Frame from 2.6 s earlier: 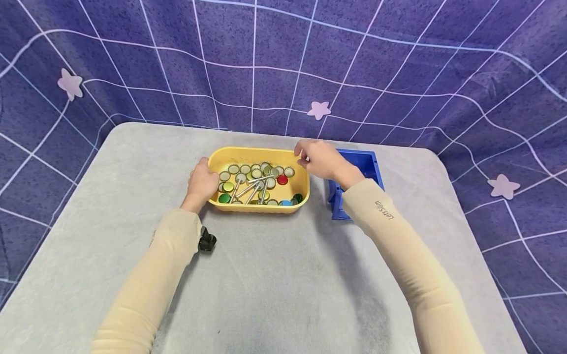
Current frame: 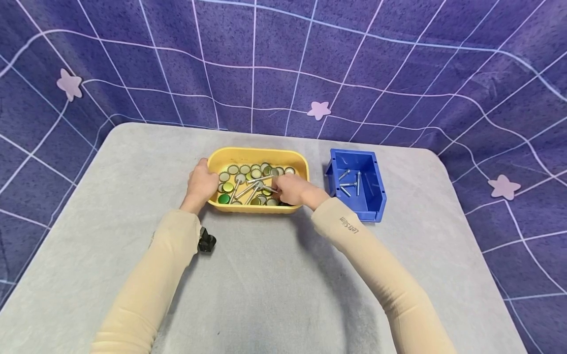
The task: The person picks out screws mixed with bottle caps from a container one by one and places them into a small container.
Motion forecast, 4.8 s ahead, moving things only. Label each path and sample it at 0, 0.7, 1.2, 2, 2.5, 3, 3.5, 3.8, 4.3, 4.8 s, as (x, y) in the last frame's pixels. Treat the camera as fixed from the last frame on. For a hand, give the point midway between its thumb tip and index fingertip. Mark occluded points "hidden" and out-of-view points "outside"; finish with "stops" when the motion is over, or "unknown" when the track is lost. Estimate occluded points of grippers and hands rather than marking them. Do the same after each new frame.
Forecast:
silver screw: (269, 189) (272, 176) (277, 170) (310, 154) (334, 151) (348, 158) (348, 170) stops
right hand: (269, 195) (269, 183) (273, 175) (306, 160) (330, 156) (346, 162) (346, 162) (329, 154) (282, 164) (250, 191)

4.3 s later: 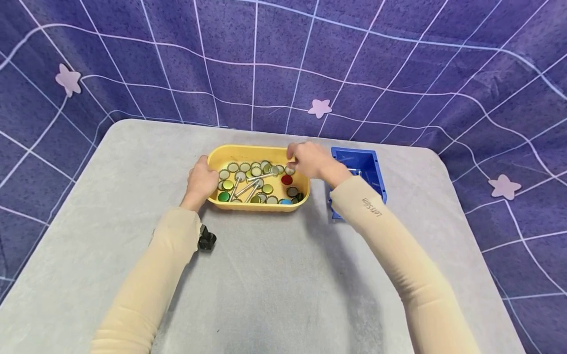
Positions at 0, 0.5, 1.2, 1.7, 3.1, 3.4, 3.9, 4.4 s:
silver screw: (252, 193) (252, 193) (259, 196) (262, 193) (272, 172) (276, 168) (286, 165) (302, 153)
silver screw: (246, 188) (246, 188) (255, 190) (258, 188) stops
right hand: (282, 162) (250, 189) (256, 195) (259, 196) (271, 179) (275, 175) (284, 171) (300, 161)

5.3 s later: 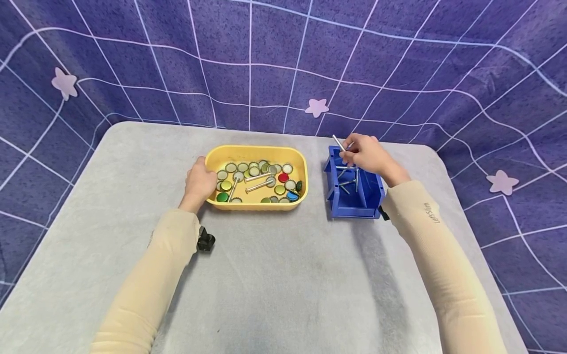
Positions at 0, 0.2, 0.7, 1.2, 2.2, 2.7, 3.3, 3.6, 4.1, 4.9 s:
silver screw: (340, 146) (345, 148) (349, 156) (346, 176) stops
silver screw: (257, 187) (257, 187) (257, 187) (257, 187) (257, 187) (257, 187) (257, 187) (258, 191) (260, 189) (266, 174)
right hand: (336, 153) (342, 156) (347, 164) (344, 169) (288, 159) (256, 180) (254, 190) (256, 193) (258, 193) (264, 183)

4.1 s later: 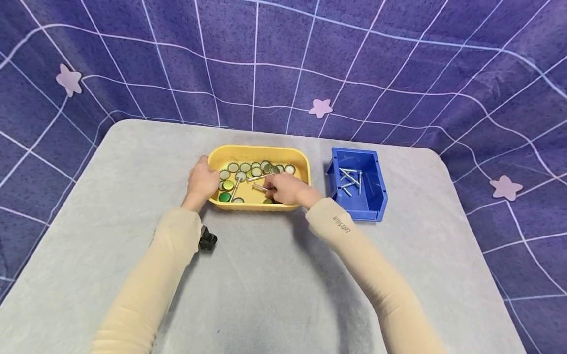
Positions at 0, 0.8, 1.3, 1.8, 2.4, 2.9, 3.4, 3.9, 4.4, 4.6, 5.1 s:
silver screw: (263, 189) (269, 174) (269, 176) (274, 172) (281, 166) (286, 160) (300, 150) (321, 142) (346, 147) (349, 152) (353, 160)
right hand: (261, 193) (267, 182) (267, 183) (272, 179) (277, 173) (282, 165) (297, 155) (318, 148) (341, 154) (345, 159) (348, 167)

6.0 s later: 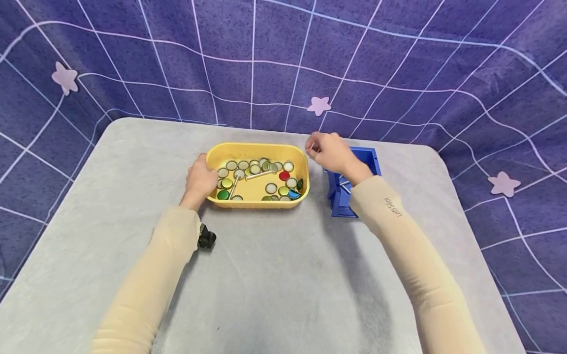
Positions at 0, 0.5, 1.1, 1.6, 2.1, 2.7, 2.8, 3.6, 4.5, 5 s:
silver screw: (257, 175) (257, 175) (258, 181) (262, 186) (265, 183) (269, 188) (269, 189) (269, 172) (270, 168) (273, 158)
right hand: (302, 151) (266, 174) (254, 184) (257, 189) (261, 188) (266, 191) (266, 192) (265, 179) (267, 176) (270, 168)

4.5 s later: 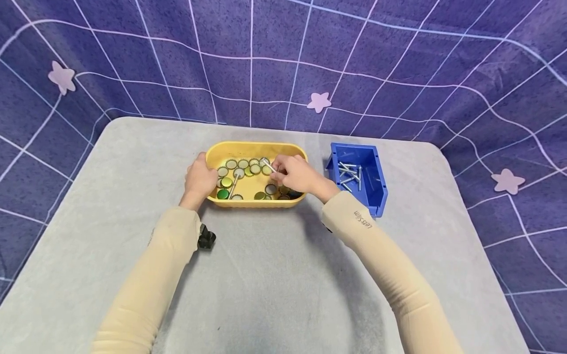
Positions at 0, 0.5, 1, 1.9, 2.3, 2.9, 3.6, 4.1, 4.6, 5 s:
silver screw: (270, 167) (273, 157) (280, 148) (319, 135) (337, 137) (355, 145) (349, 176) stops
right hand: (267, 175) (270, 167) (278, 159) (315, 144) (332, 147) (351, 154) (352, 161) (313, 150) (263, 175) (243, 179)

